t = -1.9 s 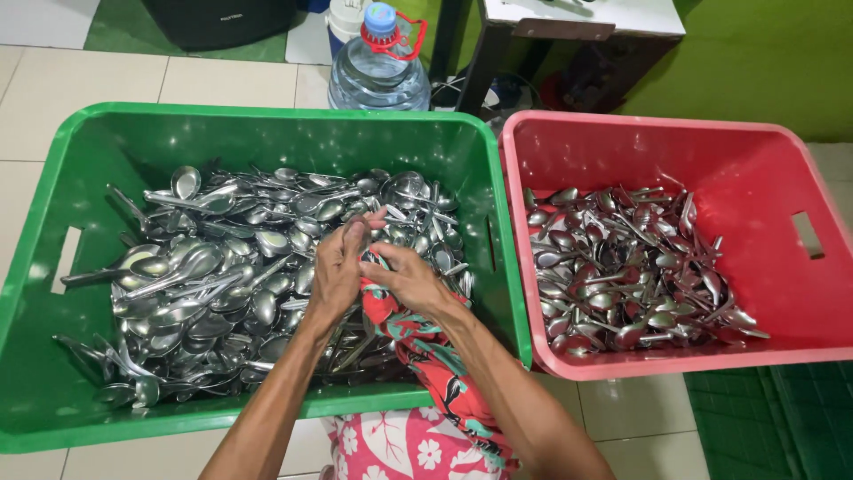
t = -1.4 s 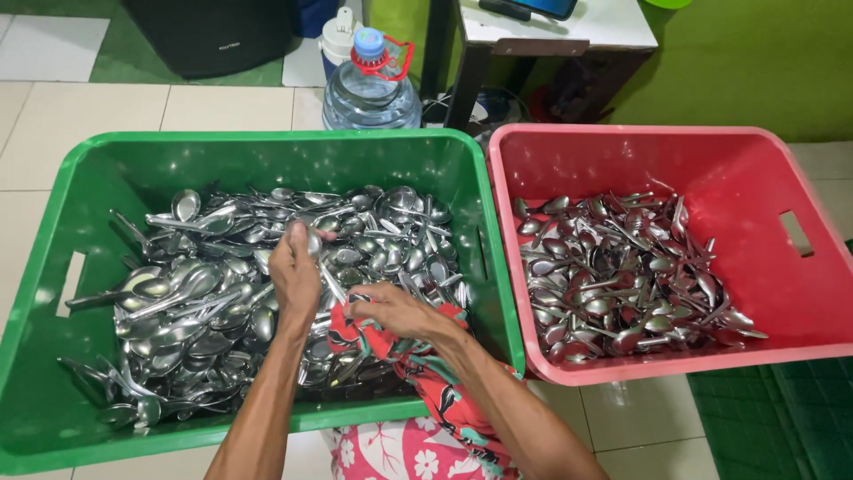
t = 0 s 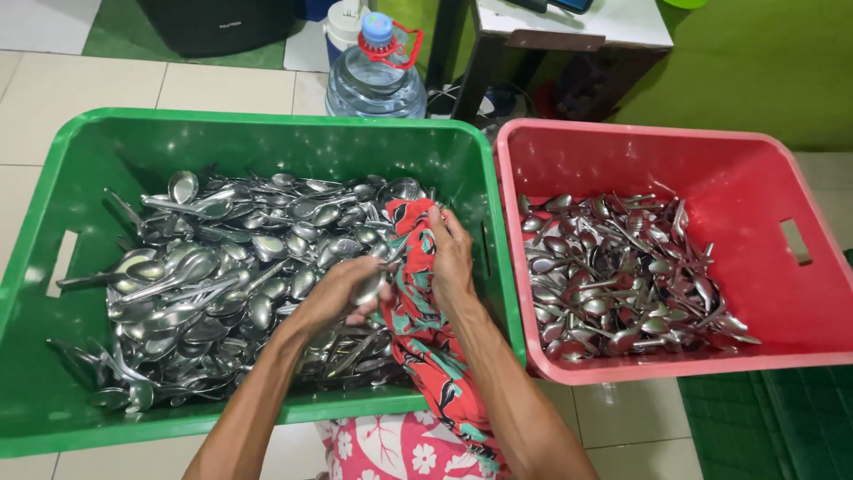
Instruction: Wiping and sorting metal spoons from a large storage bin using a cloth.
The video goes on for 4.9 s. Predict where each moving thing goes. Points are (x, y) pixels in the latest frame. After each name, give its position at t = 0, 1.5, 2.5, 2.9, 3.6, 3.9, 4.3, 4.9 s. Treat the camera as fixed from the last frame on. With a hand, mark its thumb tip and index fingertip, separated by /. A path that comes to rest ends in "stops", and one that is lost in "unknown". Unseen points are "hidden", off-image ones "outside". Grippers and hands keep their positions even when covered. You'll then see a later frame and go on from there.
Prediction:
red and teal patterned cloth: (426, 327) (428, 358) (428, 349) (428, 360) (425, 351) (429, 361) (421, 362) (439, 363)
metal spoon: (384, 273) (380, 196) (374, 243) (372, 254) (385, 238) (369, 264) (331, 283) (316, 267)
left hand: (371, 266)/(385, 270) (350, 229)/(368, 234) (363, 262)/(366, 282) (357, 263)/(367, 263) (373, 266)/(380, 279) (362, 249)/(355, 232) (286, 228)/(302, 218) (282, 239)/(308, 232)
right hand: (428, 208)/(431, 205) (378, 255)/(376, 258) (382, 241)/(365, 224) (380, 252)/(369, 242) (362, 254)/(366, 261) (363, 285)/(367, 300) (342, 320)/(348, 326) (344, 323)/(336, 298)

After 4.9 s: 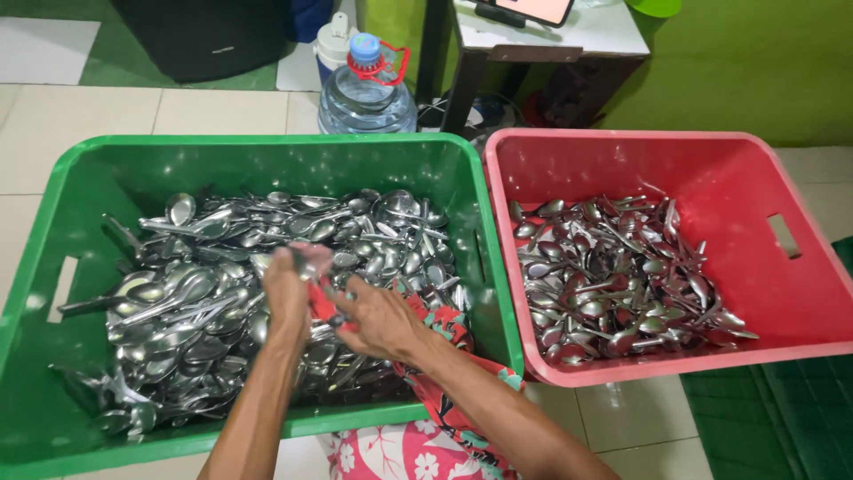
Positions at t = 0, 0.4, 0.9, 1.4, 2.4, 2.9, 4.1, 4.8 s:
red and teal patterned cloth: (437, 367) (433, 367) (437, 375) (433, 377) (437, 373) (435, 374) (422, 357) (420, 355)
metal spoon: (313, 277) (256, 264) hidden hidden hidden hidden hidden hidden
metal spoon: hidden hidden hidden hidden hidden (421, 236) (351, 257) (331, 248)
left hand: (279, 251)/(304, 243) (220, 275)/(221, 273) (374, 235)/(384, 226) (351, 274)/(352, 270) (419, 248)/(422, 249) (417, 252)/(424, 247) (345, 256)/(353, 264) (308, 225)/(325, 221)
right hand: (343, 330)/(334, 306) (358, 340)/(358, 323) (357, 343)/(369, 329) (372, 310)/(373, 294) (382, 304)/(388, 305) (382, 308)/(384, 312) (387, 260)/(374, 247) (368, 287)/(358, 267)

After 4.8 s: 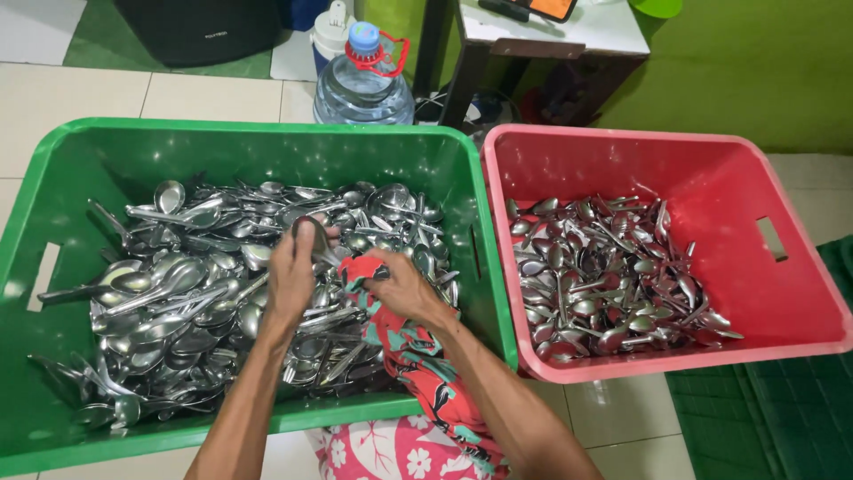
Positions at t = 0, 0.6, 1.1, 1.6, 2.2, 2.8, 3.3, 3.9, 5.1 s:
red and teal patterned cloth: (416, 360) (417, 366) (422, 366) (434, 367) (428, 358) (418, 359) (416, 355) (411, 343) (419, 358)
metal spoon: (327, 249) (326, 260) (354, 292) (312, 267) (337, 260) (345, 266) (349, 261) (348, 262) (325, 245)
left hand: (304, 226)/(321, 222) (301, 218)/(341, 217) (341, 239)/(364, 251) (299, 222)/(325, 225) (316, 236)/(326, 239) (312, 228)/(355, 234) (331, 226)/(360, 241) (319, 240)/(334, 224) (313, 233)/(319, 238)
right hand: (364, 290)/(354, 269) (359, 283)/(346, 259) (378, 265)/(363, 245) (360, 325)/(334, 310) (362, 300)/(336, 262) (367, 268)/(353, 248) (370, 256)/(363, 222) (395, 244)/(381, 213) (356, 291)/(348, 286)

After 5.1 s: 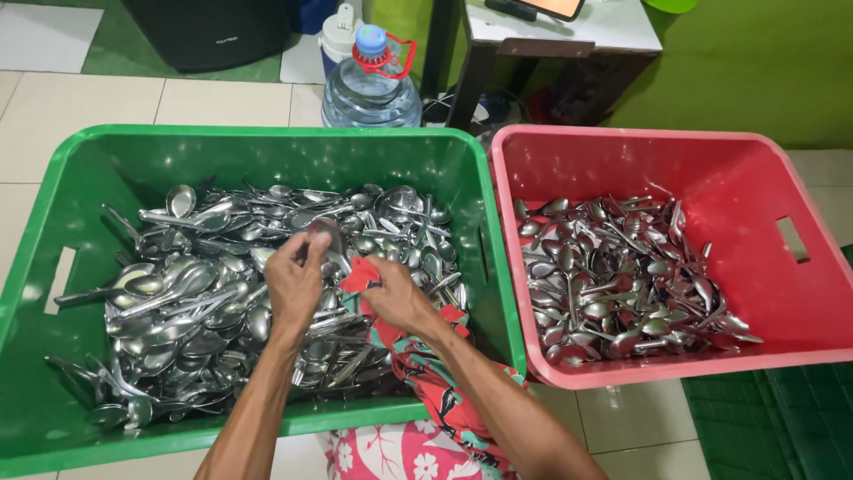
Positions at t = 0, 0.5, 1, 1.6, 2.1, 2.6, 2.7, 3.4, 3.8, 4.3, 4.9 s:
red and teal patterned cloth: (426, 363) (420, 355) (436, 369) (421, 366) (417, 354) (417, 361) (426, 366) (442, 377) (440, 375) (440, 376) (441, 383)
metal spoon: (333, 249) (316, 267) (323, 265) (322, 258) (350, 272) (335, 261) (331, 264) (321, 273) (279, 253) (696, 284) (724, 301)
left hand: (322, 238)/(328, 243) (310, 244)/(321, 230) (304, 236)/(325, 229) (290, 231)/(319, 225) (341, 242)/(361, 250) (315, 232)/(340, 230) (305, 234)/(313, 235) (291, 242)/(315, 235) (256, 241)/(250, 240) (404, 240)/(407, 227) (419, 263)/(417, 257)
right hand: (364, 295)/(356, 290) (378, 267)/(363, 245) (356, 316)/(330, 286) (384, 280)/(370, 247) (409, 256)/(398, 229) (369, 264)/(364, 243) (362, 271)/(359, 251) (361, 319)/(332, 307) (373, 330)/(352, 317) (363, 340)/(372, 332) (363, 333)/(371, 329)

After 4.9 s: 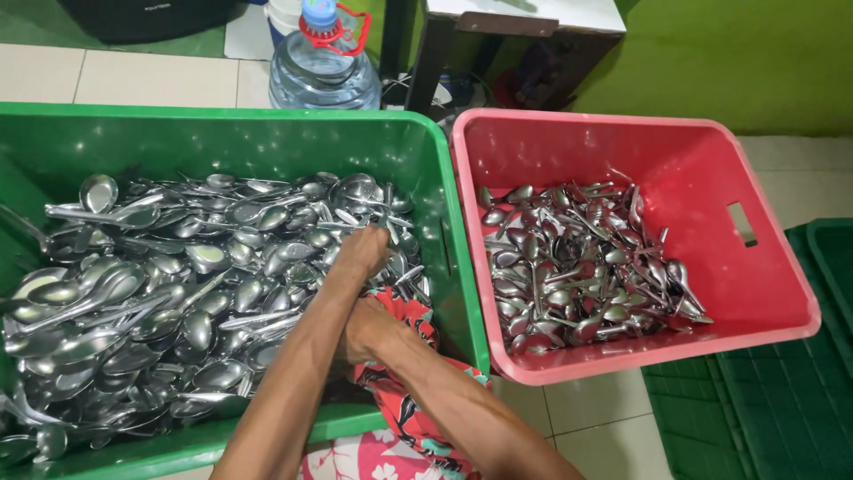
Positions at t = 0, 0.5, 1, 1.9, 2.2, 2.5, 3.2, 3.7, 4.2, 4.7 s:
red and teal patterned cloth: (407, 380) (406, 375) (381, 345) (395, 369) (401, 372) (401, 374) (378, 353) (391, 367) (380, 361) (379, 347)
metal spoon: hidden (375, 224) (317, 231) (301, 250) (292, 251) (318, 254) (316, 263) (281, 248) (304, 232) (345, 237)
left hand: (382, 255)/(380, 248) (349, 218)/(351, 214) (286, 220)/(293, 219) (287, 210)/(315, 207) (272, 209)/(304, 209) (306, 222)/(336, 228) (293, 222)/(324, 217) (250, 209)/(264, 205) (297, 241)/(319, 242) (339, 253)/(351, 258)
right hand: (322, 333)/(331, 328) (335, 326)/(340, 316) (363, 236)/(371, 221) (330, 296)/(300, 284) (338, 325)/(318, 325) (336, 297)/(304, 271) (341, 253)/(329, 227) (317, 301)/(301, 290) (350, 266)/(332, 245) (372, 246)/(356, 230)

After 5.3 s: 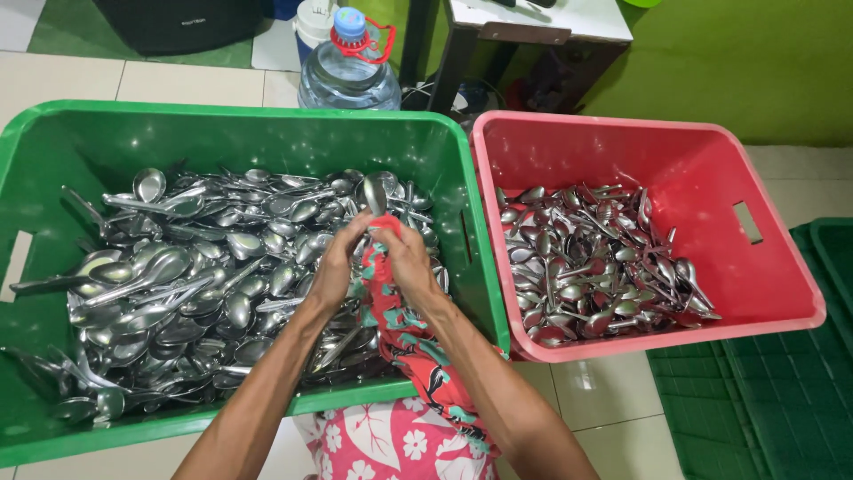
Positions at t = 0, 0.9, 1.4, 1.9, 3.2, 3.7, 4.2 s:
red and teal patterned cloth: (407, 331) (420, 346) (427, 354) (417, 336) (427, 294) (429, 281) (390, 303)
metal spoon: (373, 211) (313, 233) (331, 238) (352, 228) hidden hidden hidden
left hand: (356, 228)/(376, 216) (303, 196)/(306, 191) (323, 206)/(349, 201) (345, 227)/(342, 219) (406, 244)/(404, 240) (415, 256)/(404, 248) (358, 179)/(356, 194)
right hand: (371, 235)/(366, 238) (351, 272)/(348, 267) (340, 271)/(329, 271) (376, 235)/(362, 219) (430, 172)/(416, 169) (520, 80)/(500, 92) (419, 238)/(394, 222)

